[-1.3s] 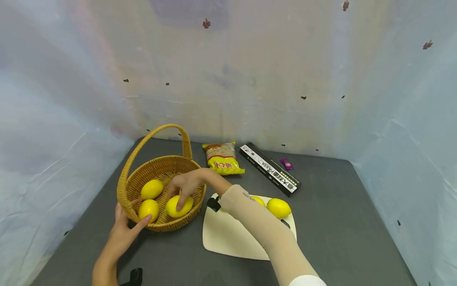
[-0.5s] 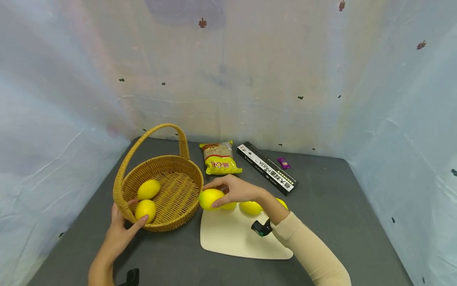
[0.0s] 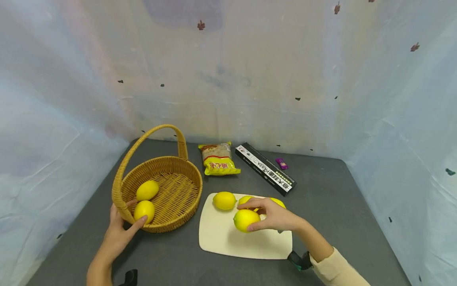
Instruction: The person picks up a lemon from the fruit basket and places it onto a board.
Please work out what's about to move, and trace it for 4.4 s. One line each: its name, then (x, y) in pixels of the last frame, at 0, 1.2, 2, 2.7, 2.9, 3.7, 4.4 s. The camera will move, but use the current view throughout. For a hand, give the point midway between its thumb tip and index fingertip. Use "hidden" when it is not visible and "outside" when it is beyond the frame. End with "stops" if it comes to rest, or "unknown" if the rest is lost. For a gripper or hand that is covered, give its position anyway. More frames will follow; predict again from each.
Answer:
yellow lemon: (246, 220) (278, 242) (279, 246) stops
right hand: (238, 219) (268, 243) (268, 244) (267, 237) (267, 234) (226, 217) (157, 192)

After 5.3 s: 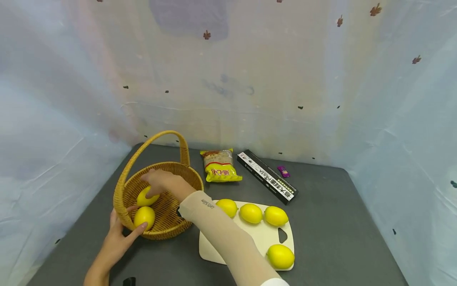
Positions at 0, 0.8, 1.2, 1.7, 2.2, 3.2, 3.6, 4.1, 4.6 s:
yellow lemon: (148, 196) (155, 203) (167, 208) (167, 199) (173, 192) (224, 225) (240, 236) (248, 246) (251, 250)
right hand: (137, 190) (147, 208) (163, 212) (155, 203) (164, 196) (215, 232) (230, 241) (238, 249) (242, 255)

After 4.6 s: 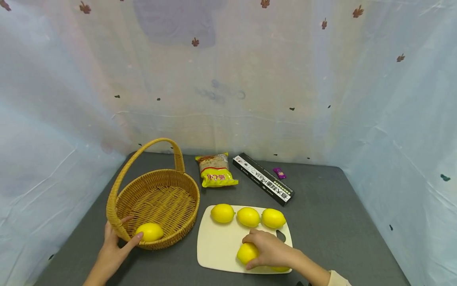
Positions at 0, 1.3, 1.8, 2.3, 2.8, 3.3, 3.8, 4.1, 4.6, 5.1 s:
right hand: (240, 259) (236, 243) (217, 218) (189, 211) (165, 205) (138, 207) (133, 206) (133, 207) (132, 206) (130, 211)

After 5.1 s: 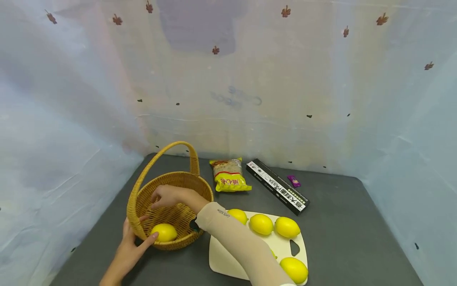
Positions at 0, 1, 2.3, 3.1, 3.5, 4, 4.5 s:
yellow lemon: (164, 233) (167, 232) (176, 217) (220, 255) (229, 258) stops
right hand: (147, 209) (155, 235) (165, 218) (211, 256) (220, 261) stops

